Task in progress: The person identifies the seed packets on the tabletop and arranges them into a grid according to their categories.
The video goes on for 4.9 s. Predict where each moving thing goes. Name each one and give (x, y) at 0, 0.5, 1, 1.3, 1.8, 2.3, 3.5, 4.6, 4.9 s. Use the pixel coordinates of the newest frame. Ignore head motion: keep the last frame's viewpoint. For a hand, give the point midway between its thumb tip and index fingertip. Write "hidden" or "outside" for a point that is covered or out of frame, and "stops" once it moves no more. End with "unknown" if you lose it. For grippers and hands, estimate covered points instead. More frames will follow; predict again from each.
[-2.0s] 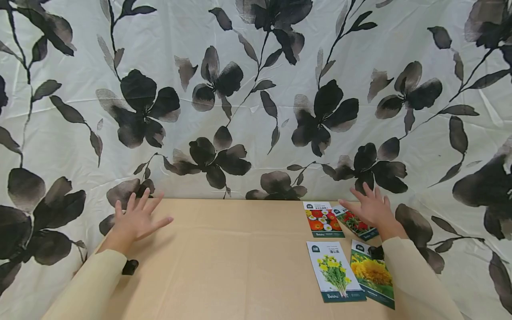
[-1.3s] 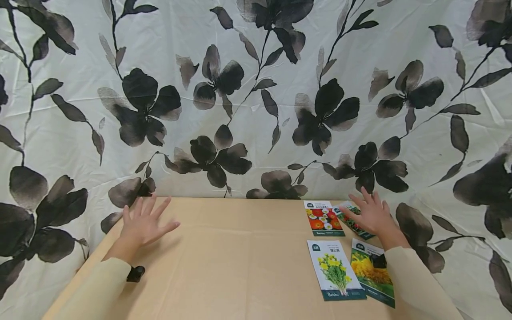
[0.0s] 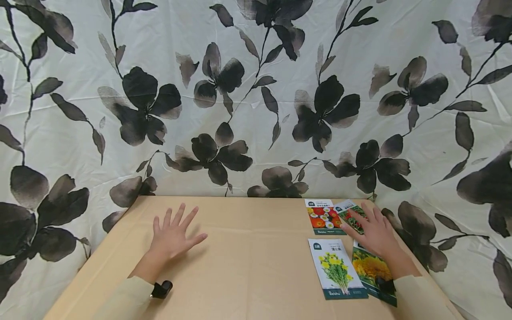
left hand: (199, 222) (215, 227) (234, 231) (244, 234) (264, 238) (287, 244) (323, 259) (347, 270) (351, 272)
right hand: (348, 220) (347, 226) (348, 233) (349, 238) (351, 244) (354, 250) (352, 256) stops

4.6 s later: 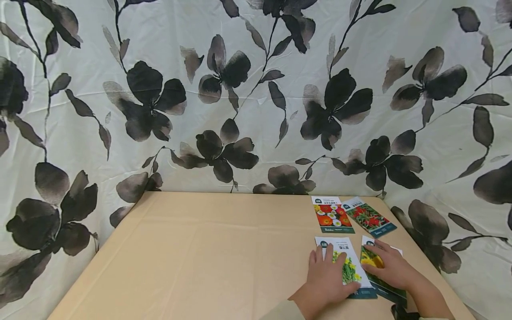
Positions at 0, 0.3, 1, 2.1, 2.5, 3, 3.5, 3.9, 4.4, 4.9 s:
white seed packet with yellow dandelion bouquet: (345, 267) (345, 267) (344, 267) (343, 266) (342, 267) (341, 266) (340, 267) (340, 266) (336, 266) (334, 267)

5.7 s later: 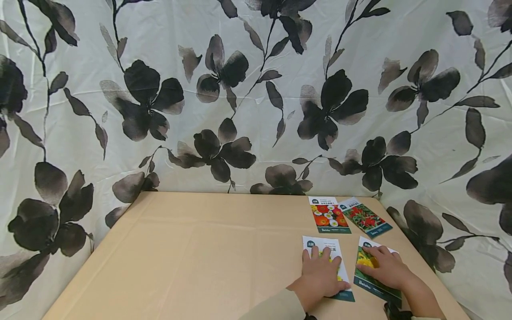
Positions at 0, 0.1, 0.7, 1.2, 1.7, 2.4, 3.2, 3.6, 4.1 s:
white seed packet with yellow dandelion bouquet: (327, 268) (326, 268) (321, 268) (318, 268) (317, 268) (311, 270) (305, 272) (302, 271) (297, 271)
left hand: (347, 278) (346, 278) (342, 277) (338, 278) (337, 279) (331, 283) (326, 283) (323, 283) (318, 282)

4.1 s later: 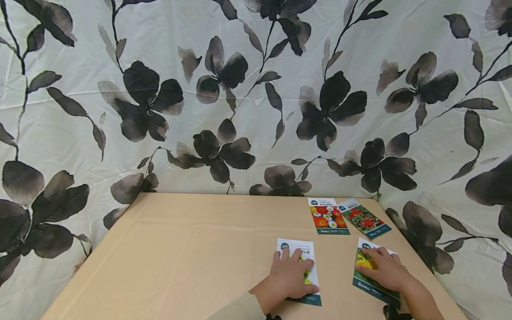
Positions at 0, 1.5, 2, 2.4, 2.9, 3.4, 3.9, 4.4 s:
white seed packet with yellow dandelion bouquet: (298, 270) (283, 269) (279, 268) (276, 269) (269, 269) (262, 269) (256, 270) (250, 270)
left hand: (318, 281) (303, 278) (299, 278) (296, 278) (288, 279) (281, 278) (275, 278) (270, 279)

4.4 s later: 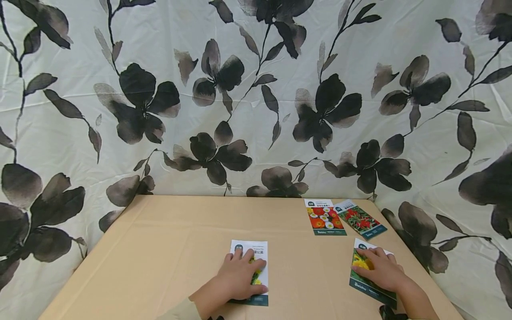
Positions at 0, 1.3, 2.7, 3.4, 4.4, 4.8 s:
white seed packet with yellow dandelion bouquet: (247, 271) (237, 273) (226, 271) stops
left hand: (267, 280) (256, 280) (245, 279) stops

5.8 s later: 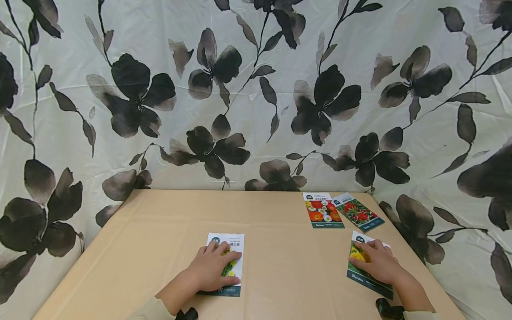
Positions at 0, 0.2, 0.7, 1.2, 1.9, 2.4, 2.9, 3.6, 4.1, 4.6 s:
green seed packet with large golden flowers: (371, 264) (371, 264) (371, 264) (370, 264) (363, 263) (359, 263) (356, 264) (348, 259) (345, 259) (343, 258)
right hand: (352, 253) (352, 254) (352, 253) (352, 254) (344, 255) (340, 256) (337, 257) (329, 255) (326, 255) (324, 256)

